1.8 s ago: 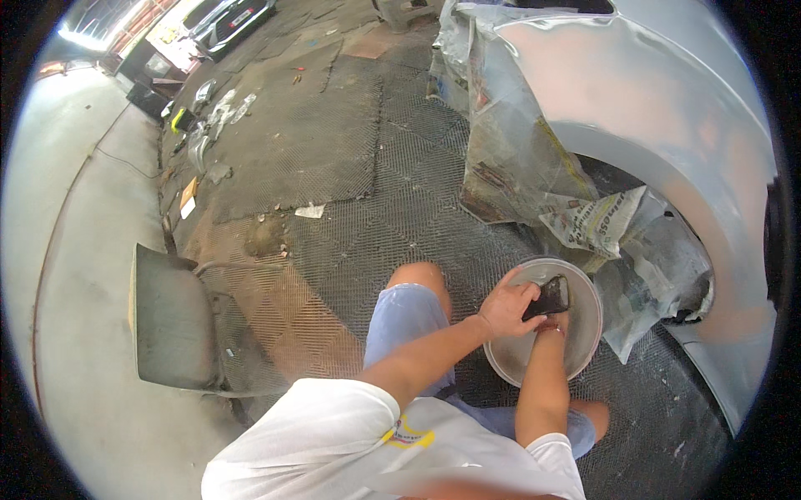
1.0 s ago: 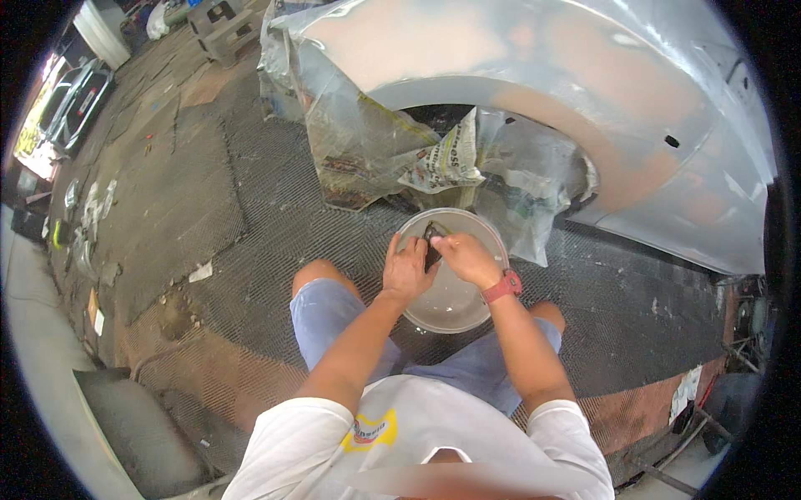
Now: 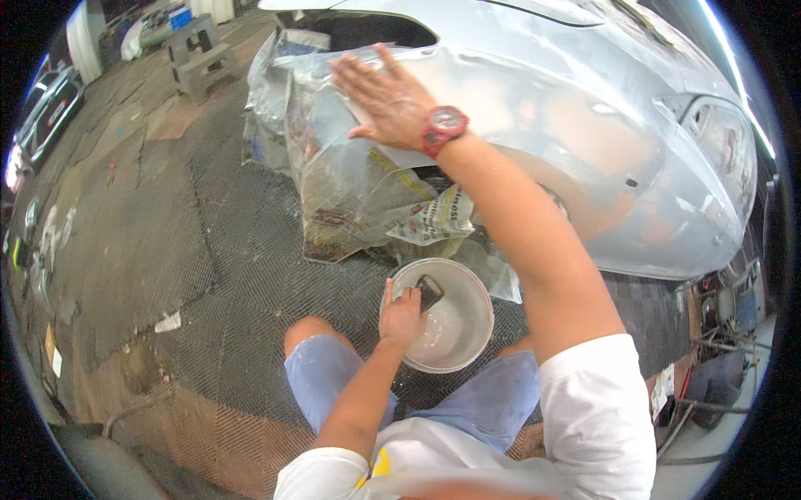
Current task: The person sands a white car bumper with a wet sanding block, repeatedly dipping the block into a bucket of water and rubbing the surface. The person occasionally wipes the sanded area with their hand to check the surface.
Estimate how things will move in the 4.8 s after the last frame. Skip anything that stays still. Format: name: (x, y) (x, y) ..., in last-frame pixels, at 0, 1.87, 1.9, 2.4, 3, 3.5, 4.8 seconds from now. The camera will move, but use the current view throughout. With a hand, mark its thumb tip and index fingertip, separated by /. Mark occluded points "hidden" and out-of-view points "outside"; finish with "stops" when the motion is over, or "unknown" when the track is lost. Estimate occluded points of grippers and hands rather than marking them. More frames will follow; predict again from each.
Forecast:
black rectangular sanding block: (427, 294) (458, 281) (465, 279) (467, 279) (476, 282) (468, 279) (426, 313)
left hand: (426, 313)/(414, 295) (405, 309)/(415, 292) (406, 309)/(416, 294) (418, 347)/(405, 348) (465, 263)/(468, 271) (469, 132)/(498, 88) (387, 305)/(387, 273)
right hand: (352, 136)/(335, 77) (437, 293)/(445, 268) (445, 291)/(449, 267) (453, 291)/(453, 273) (450, 291)/(451, 272) (453, 290)/(455, 271) (410, 317)/(406, 313)

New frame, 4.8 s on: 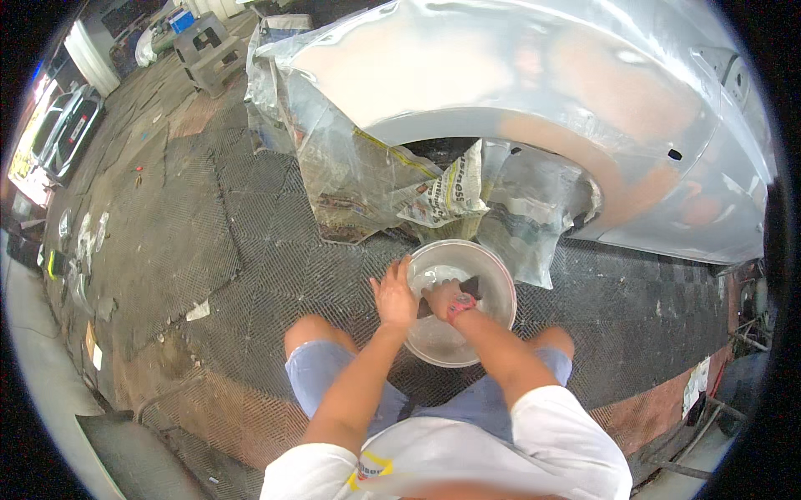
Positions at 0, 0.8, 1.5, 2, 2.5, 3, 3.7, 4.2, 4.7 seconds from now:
black rectangular sanding block: (451, 296) (504, 247) (506, 42) (492, 26) (523, 40) (540, 44) (448, 18) (510, 43) (544, 56)
left hand: (405, 289)/(404, 255) (410, 286)/(408, 254) (410, 285)/(409, 254) (412, 286)/(410, 255) (414, 287)/(411, 255) (416, 285)/(410, 254) stops
right hand: (433, 301)/(430, 295) (495, 265)/(485, 250) (474, 66)/(450, 34) (465, 54)/(427, 22) (487, 49)/(438, 18) (500, 55)/(461, 23) (449, 44)/(384, 20) (511, 58)/(441, 24) (522, 61)/(469, 33)

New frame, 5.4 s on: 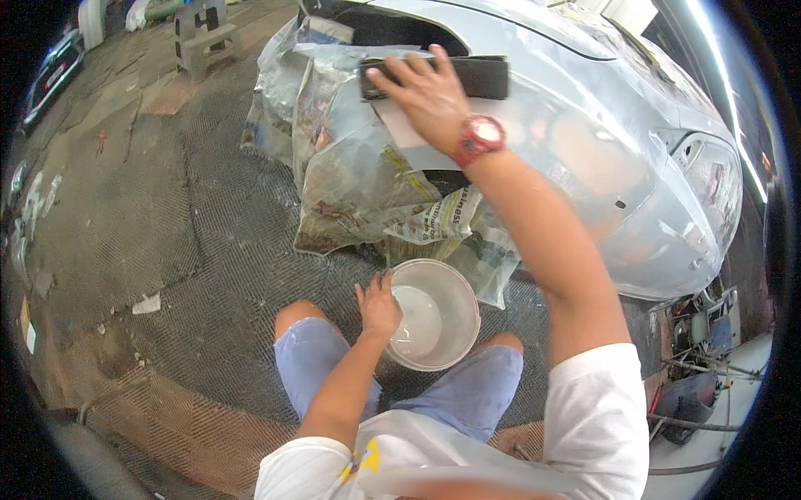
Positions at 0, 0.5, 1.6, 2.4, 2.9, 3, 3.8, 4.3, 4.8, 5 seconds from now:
black rectangular sanding block: (434, 77) (425, 73) (442, 133) (429, 261) (423, 306) (456, 293) (445, 301) stops
right hand: (419, 98)/(382, 72) (415, 92)/(372, 63) (419, 158)/(386, 135) (383, 323)/(387, 310) (418, 319)/(406, 309) (445, 307)/(432, 294) (439, 315)/(456, 295) stops

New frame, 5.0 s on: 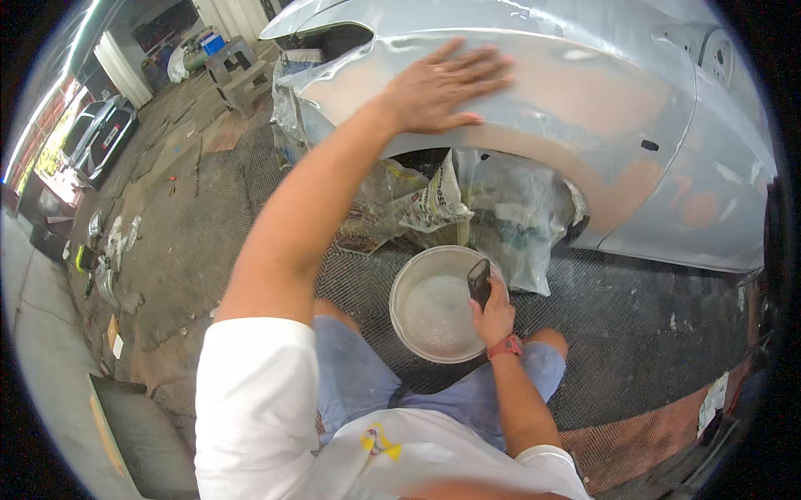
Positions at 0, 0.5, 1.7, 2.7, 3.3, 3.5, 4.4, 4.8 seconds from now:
black rectangular sanding block: (481, 284) (477, 283) (480, 284) (479, 283) hidden hidden hidden (456, 310)
left hand: (481, 123)/(508, 77) (341, 162)/(355, 109) (350, 149)/(353, 87) (455, 153)/(488, 86) (365, 178)/(356, 121) (393, 229)/(374, 186) (427, 303)/(435, 295) (430, 301)/(442, 269)
right hand: (471, 300)/(490, 278) (468, 303)/(488, 278) (472, 302)/(490, 278) (471, 301)/(489, 277) (471, 301)/(489, 276) (470, 300)/(488, 276) (437, 321)/(442, 309) (447, 294)/(446, 298)

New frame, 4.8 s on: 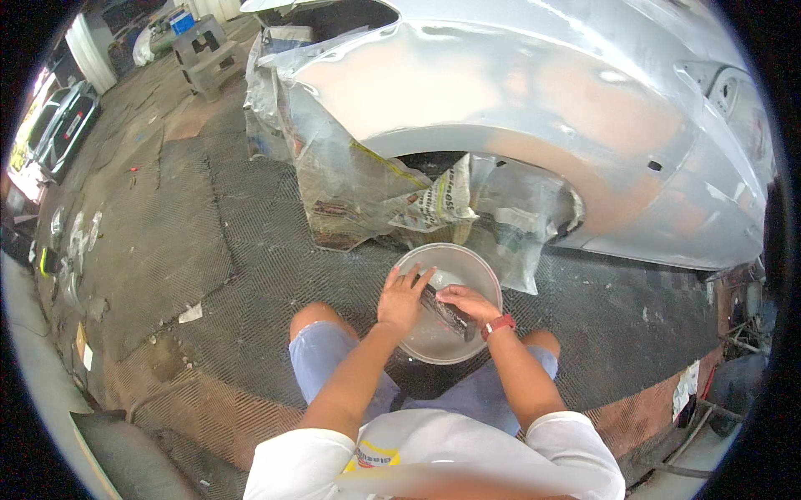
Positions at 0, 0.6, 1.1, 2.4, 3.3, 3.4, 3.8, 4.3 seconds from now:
black rectangular sanding block: (446, 311) (440, 281) (466, 88) (493, 63) (464, 118) (475, 126) (423, 91) (451, 87)
left hand: (418, 303)/(431, 269) (437, 321)/(422, 287) (430, 309)/(422, 292) (431, 305)/(425, 295) (432, 306)/(427, 297) (433, 306)/(429, 297) (434, 303)/(430, 295) (439, 301)/(433, 293)
right hand: (436, 296)/(434, 299) (433, 303)/(449, 272) (464, 116)/(430, 74) (471, 80)/(442, 52) (447, 114)/(390, 101) (461, 126)/(399, 114) (420, 108)/(365, 92) (452, 98)/(383, 83)

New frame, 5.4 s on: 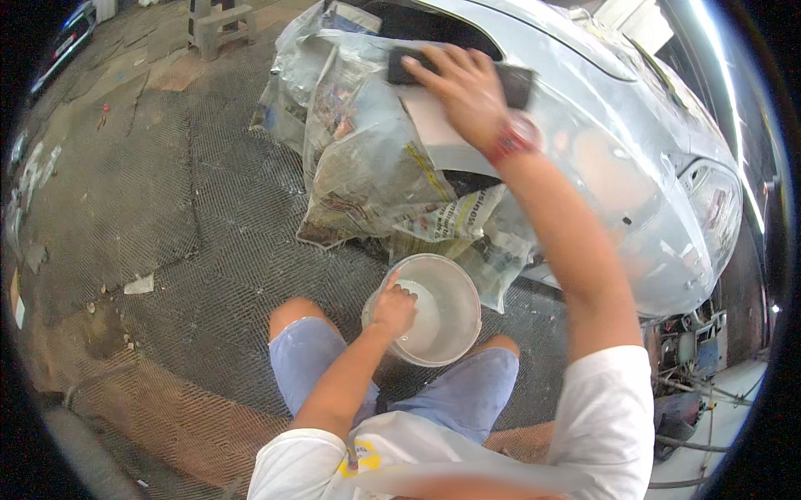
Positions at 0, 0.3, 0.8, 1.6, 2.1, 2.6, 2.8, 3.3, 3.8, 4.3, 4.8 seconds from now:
black rectangular sanding block: (461, 77) (511, 124) (539, 133) (542, 118) (523, 137) (501, 145) (463, 115) (444, 69) (467, 84) (517, 93) (531, 106)
left hand: (415, 312)/(409, 304) (418, 310)/(413, 301) (417, 310)/(410, 301) (408, 313)/(403, 303) (410, 312)/(403, 302) (413, 312)/(406, 304) (413, 312)/(406, 304) (414, 311)/(408, 302) (414, 311)/(408, 303) (407, 313)/(402, 303) (395, 321)/(400, 308)
right hand: (451, 89)/(414, 61) (494, 130)/(461, 101) (533, 145)/(496, 120) (536, 132)/(512, 99) (516, 146)/(487, 117) (486, 153)/(450, 124) (450, 137)/(421, 108) (435, 89)/(399, 61) (464, 102)/(429, 74) (508, 112)/(486, 84) (512, 113)/(497, 83)

